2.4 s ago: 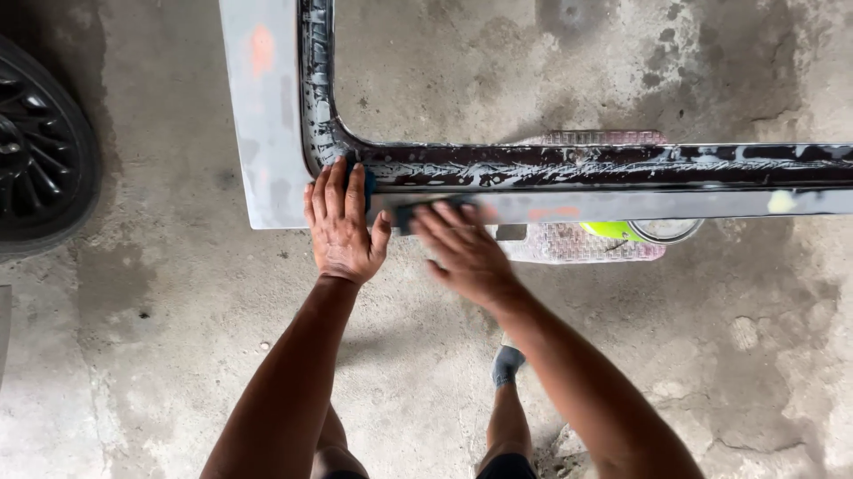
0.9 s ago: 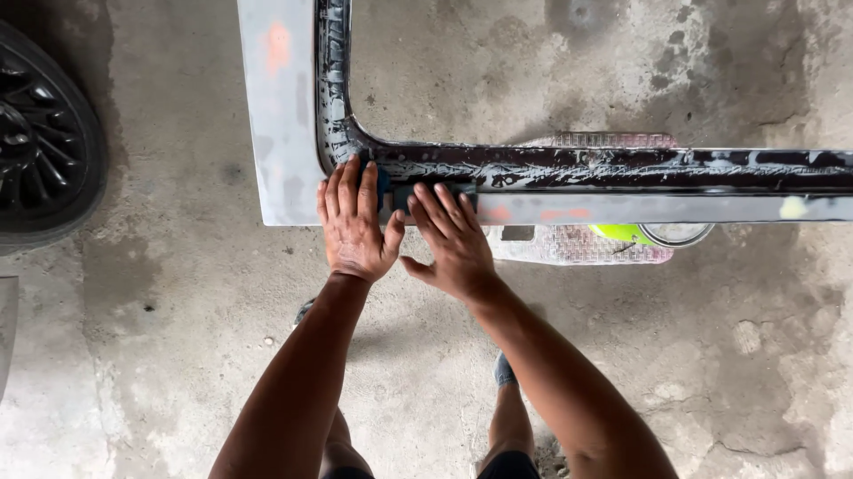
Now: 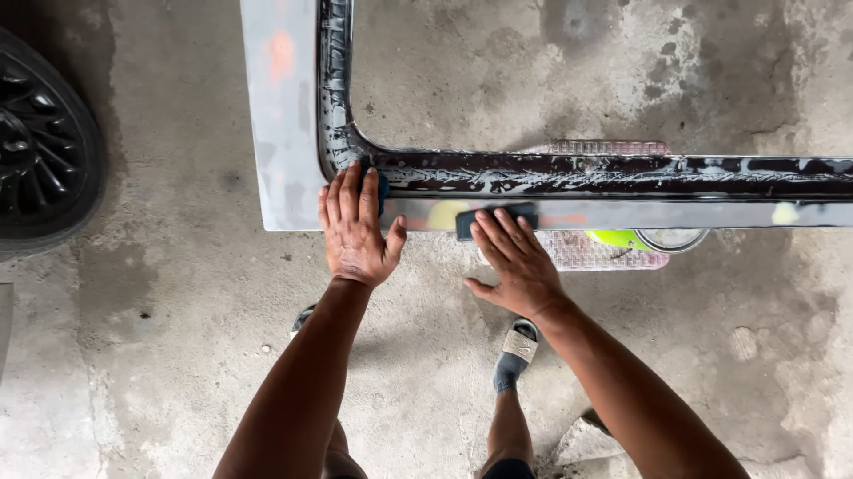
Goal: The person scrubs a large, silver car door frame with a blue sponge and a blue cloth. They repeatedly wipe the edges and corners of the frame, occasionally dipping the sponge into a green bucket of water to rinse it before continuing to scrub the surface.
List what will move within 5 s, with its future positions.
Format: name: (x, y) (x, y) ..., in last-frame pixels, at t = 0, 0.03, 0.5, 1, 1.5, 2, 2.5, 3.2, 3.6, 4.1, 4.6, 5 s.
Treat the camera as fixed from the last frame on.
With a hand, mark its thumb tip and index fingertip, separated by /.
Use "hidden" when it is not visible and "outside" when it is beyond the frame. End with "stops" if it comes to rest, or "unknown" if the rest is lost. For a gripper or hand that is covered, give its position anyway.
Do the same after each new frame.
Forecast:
dark sanding sponge: (496, 222) (487, 219) (517, 228) (506, 224) (438, 218) (421, 216) (444, 211) (437, 193) (476, 214) (539, 202) (512, 206) (454, 208)
right hand: (466, 281)/(474, 223) (456, 279)/(465, 220) (482, 288)/(493, 228) (481, 282)/(484, 228) (422, 276)/(413, 226) (401, 274)/(397, 219) (406, 274)/(424, 208) (397, 252)/(422, 185) (431, 276)/(451, 212) (485, 255)/(521, 197) (457, 265)/(483, 205) (419, 266)/(434, 205)

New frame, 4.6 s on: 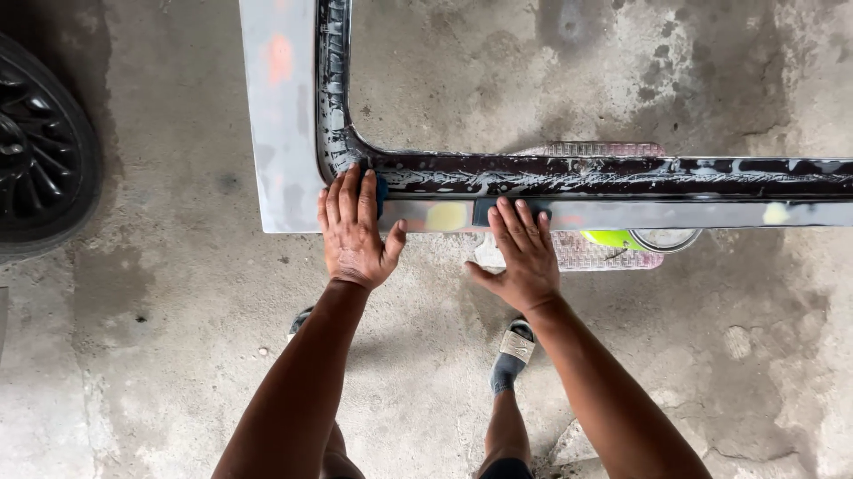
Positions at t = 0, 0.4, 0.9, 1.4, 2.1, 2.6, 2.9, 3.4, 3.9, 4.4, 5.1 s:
dark sanding sponge: (512, 212) (454, 213) (439, 214) (434, 218) (440, 220) (432, 219) (536, 226) (459, 225) (439, 224) (433, 219) (457, 218)
left hand: (403, 218)/(366, 169) (397, 219)/(367, 171) (383, 209)/(370, 172) (386, 213)/(377, 172) (383, 214)/(377, 173) stops
right hand: (458, 269)/(484, 210) (420, 270)/(435, 211) (408, 268)/(423, 210) (395, 277)/(410, 222) (413, 276)/(420, 222) (409, 279)/(410, 229) (497, 272)/(516, 225) (431, 271)/(435, 226) (402, 274)/(421, 221) (391, 275)/(409, 219) (420, 265)/(439, 208)

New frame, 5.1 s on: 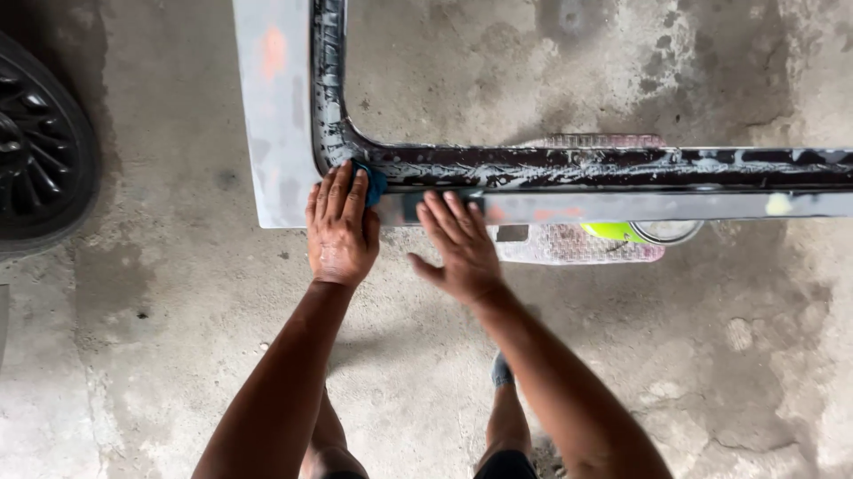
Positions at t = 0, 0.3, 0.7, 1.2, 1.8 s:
dark sanding sponge: (444, 208) (578, 210) (589, 217) (419, 206) (446, 192)
blue cloth: (368, 184) (497, 203) (456, 222) (342, 196) (342, 183)
left hand: (365, 210)/(358, 169) (477, 225)/(491, 189) (437, 243)/(455, 215) (337, 199)/(327, 185) (345, 186)/(331, 172)
right hand: (408, 255)/(426, 197) (563, 233)/(568, 202) (577, 233)/(584, 205) (399, 221)/(406, 205) (433, 203)/(437, 194)

